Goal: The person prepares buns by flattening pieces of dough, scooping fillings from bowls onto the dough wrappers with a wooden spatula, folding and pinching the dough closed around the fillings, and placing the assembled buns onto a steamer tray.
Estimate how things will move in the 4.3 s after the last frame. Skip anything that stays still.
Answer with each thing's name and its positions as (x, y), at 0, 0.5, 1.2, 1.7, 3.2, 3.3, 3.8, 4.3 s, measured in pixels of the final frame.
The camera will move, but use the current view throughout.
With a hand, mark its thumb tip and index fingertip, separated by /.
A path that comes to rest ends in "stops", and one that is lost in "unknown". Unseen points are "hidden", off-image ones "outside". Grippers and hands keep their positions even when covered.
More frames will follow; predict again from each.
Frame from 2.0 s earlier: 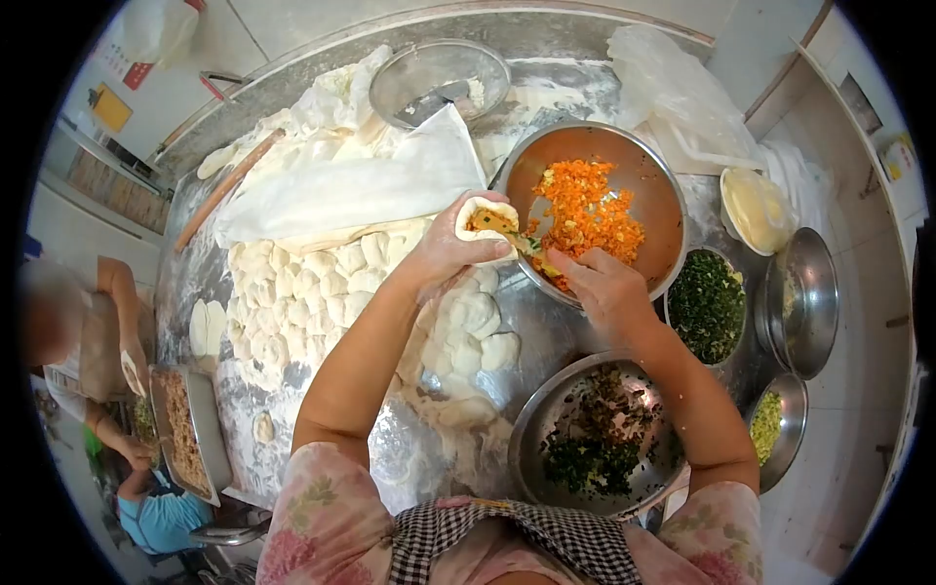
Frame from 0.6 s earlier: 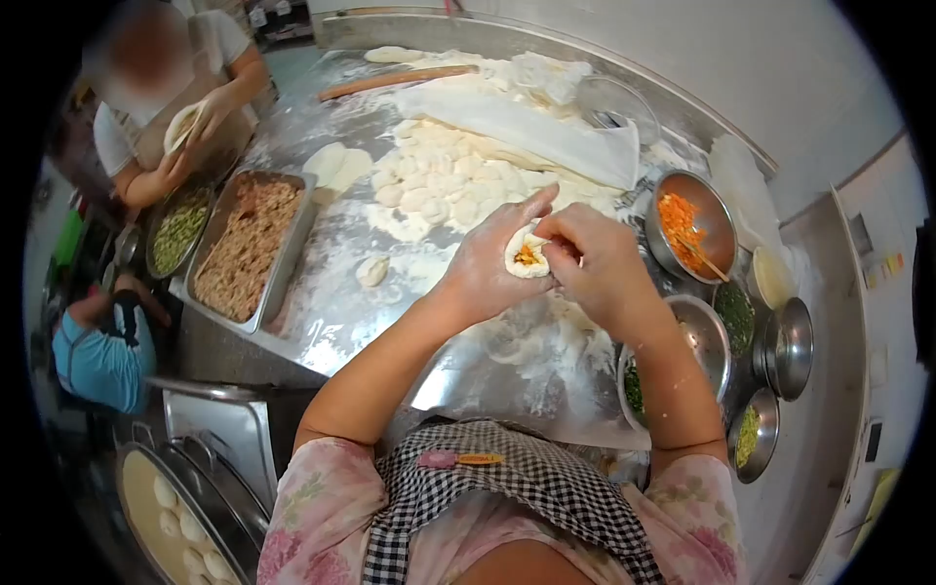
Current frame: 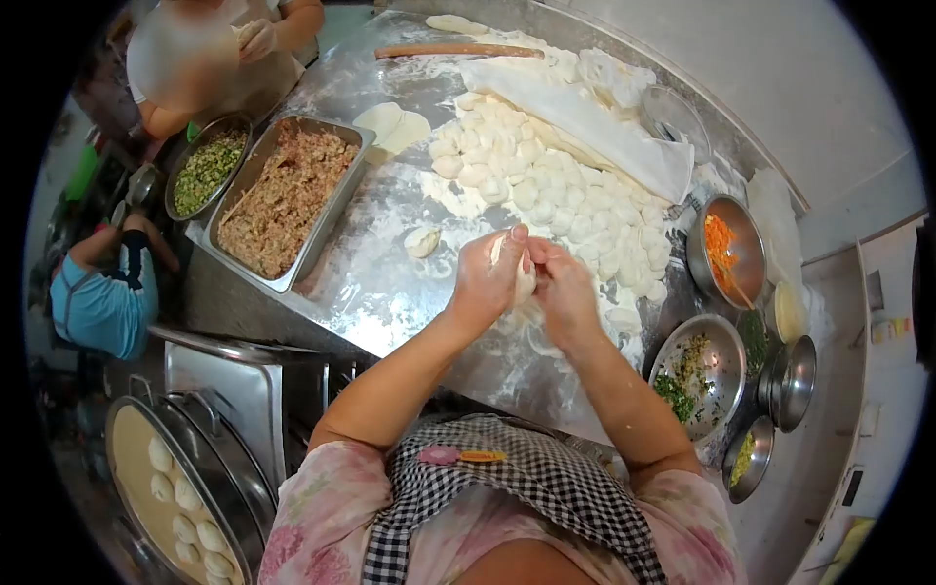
carrot-filled bun: (516, 271) (549, 293) (635, 353) (612, 320) (195, 515) (177, 524) (158, 513) (158, 513)
left hand: (526, 234)/(534, 249) (532, 250)/(554, 253) (636, 312)/(645, 333) (617, 286)/(628, 304) (173, 522)/(169, 494) (169, 558)/(165, 523) outside/(211, 562) (256, 487)/(272, 453)
right hand: (553, 247)/(530, 239) (555, 318)/(564, 279) (670, 347)/(660, 337) (703, 247)/(701, 243) (200, 532)/(171, 526) (185, 540)/(166, 528) (154, 519)/(139, 514) (367, 383)/(373, 392)

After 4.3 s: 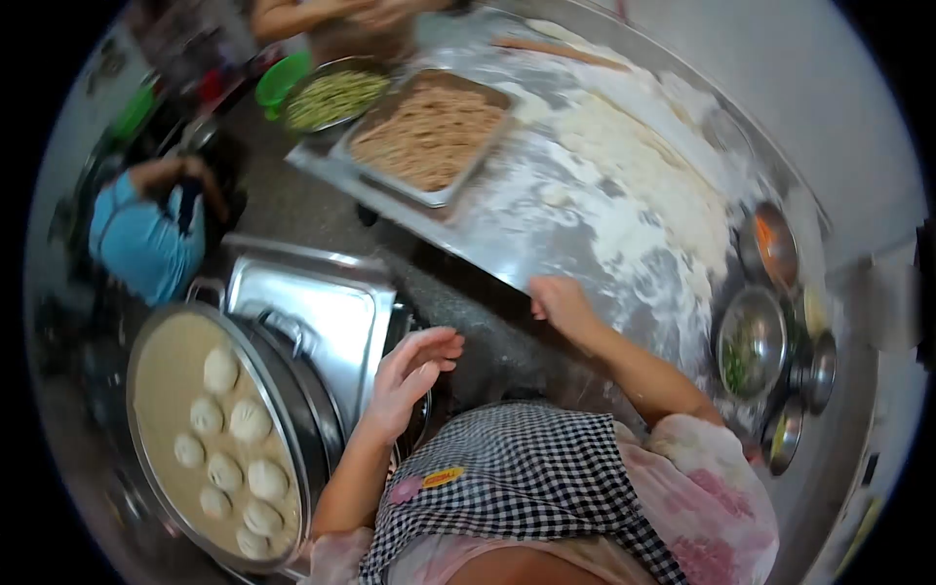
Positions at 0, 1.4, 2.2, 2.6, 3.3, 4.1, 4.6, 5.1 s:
wooden spatula: (780, 273) (780, 273) (780, 273) (780, 273) (780, 273) (809, 278) (799, 338) (795, 346)
greens-filled bun: hidden hidden hidden (570, 265) (652, 275) (747, 310) (804, 313) (782, 315)
left hand: (440, 362)/(452, 332) (576, 259)/(583, 248) (586, 281)/(591, 248) (569, 252)/(555, 246) (668, 286)/(667, 280) (754, 316)/(746, 305) (808, 325)/(806, 322) (781, 321)/(782, 312)
right hand: (533, 285)/(531, 298) (675, 327)/(668, 322) (659, 323)/(653, 324) (636, 314)/(633, 318) (740, 270)/(737, 271) (808, 298)/(807, 290) (796, 357)/(797, 346) (793, 359)/(792, 348)

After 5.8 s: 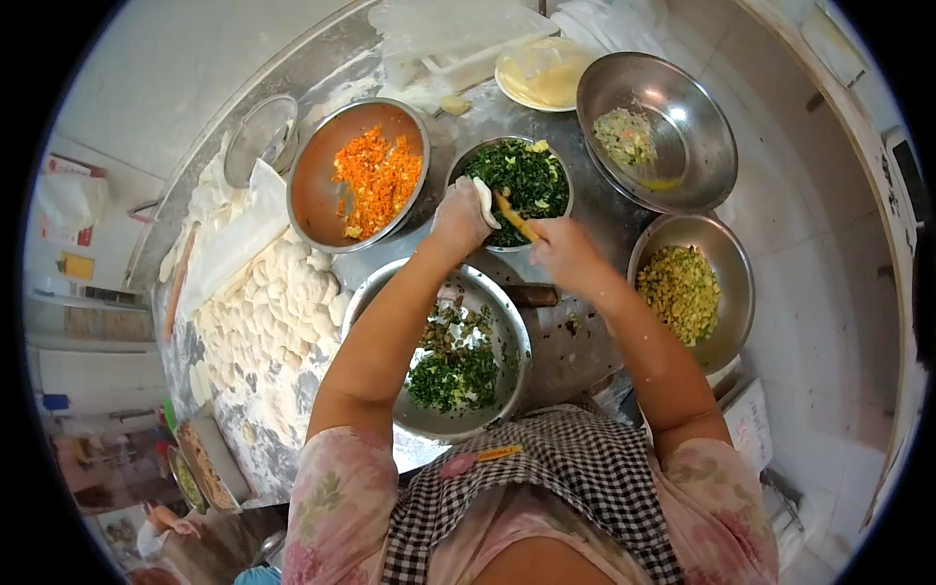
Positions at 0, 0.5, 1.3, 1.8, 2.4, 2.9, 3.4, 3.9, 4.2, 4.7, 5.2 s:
wooden spatula: (519, 222) (510, 216) (579, 219) (508, 214) (532, 140) (499, 205) (509, 195) (553, 206) stops
greens-filled bun: (484, 203) (479, 200) (491, 205) (484, 189) (479, 189) (459, 200) (415, 212) (315, 342) (278, 410) (278, 445) (323, 433)
left hand: (494, 219)/(472, 192) (492, 216)/(467, 183) (500, 224)/(479, 182) (501, 207)/(477, 161) (512, 209)/(493, 160) (484, 214)/(483, 181) (437, 220)/(431, 185) (328, 348)/(323, 291) (304, 432)/(266, 358) (301, 435)/(282, 412) (289, 420)/(313, 405)
right hand: (540, 246)/(526, 233) (531, 236)/(515, 217) (586, 247)/(575, 235) (534, 242)/(514, 218) (508, 191)/(501, 172) (552, 216)/(524, 200) (514, 215)/(497, 193) (351, 340)/(329, 314) (292, 410)/(280, 396) (277, 456)/(270, 456) (313, 405)/(306, 395)

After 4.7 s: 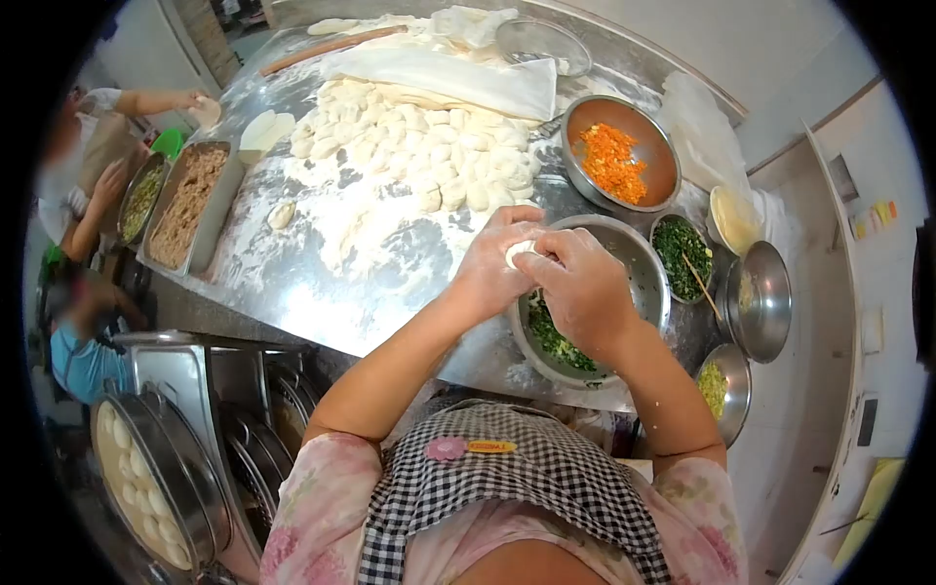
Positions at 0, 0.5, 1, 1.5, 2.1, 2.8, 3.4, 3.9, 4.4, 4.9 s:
greens-filled bun: (522, 254) (521, 283) (537, 300) (572, 328) (576, 328) (575, 326) (558, 290) (449, 329) (179, 465) (176, 552)
left hand: (549, 268)/(550, 234) (528, 245)/(535, 255) (527, 255)/(558, 266) (598, 268)/(598, 303) (602, 280)/(617, 316) (597, 279)/(613, 310) (559, 257)/(583, 272) (424, 320)/(442, 313) (156, 501)/(168, 466) (254, 576)/(259, 558)
right hand: (552, 263)/(539, 256) (558, 256)/(542, 243) (564, 323)/(565, 281) (624, 338)/(612, 322) (688, 254)/(686, 255) (684, 251)/(684, 250) (669, 249)/(670, 248) (446, 335)/(439, 325) (171, 493)/(158, 484) (170, 564)/(164, 565)

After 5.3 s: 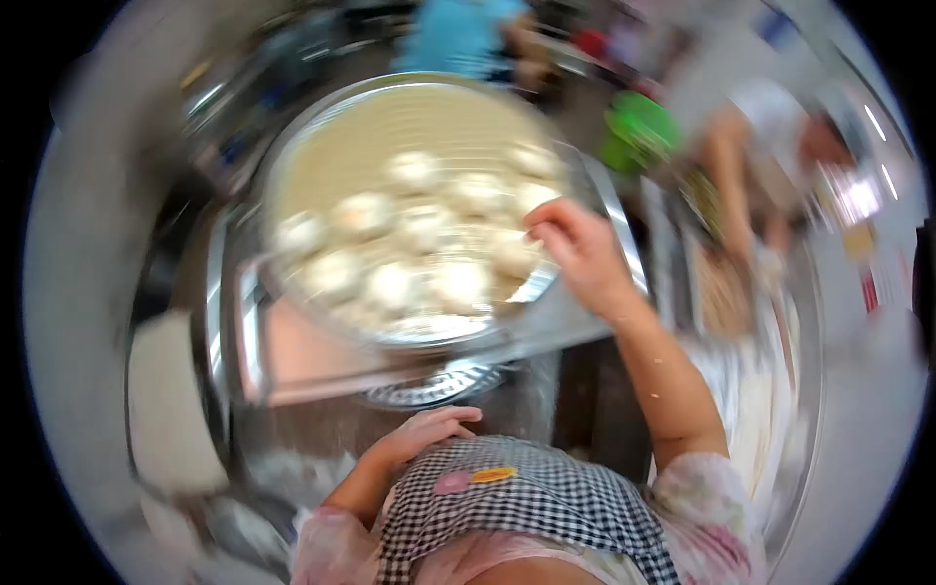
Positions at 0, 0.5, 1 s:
left hand: (461, 426)/(477, 419) (696, 448)/(688, 441) (741, 443)/(747, 439)
right hand: (542, 240)/(535, 230) (688, 521)/(683, 522) (677, 546)/(674, 543)

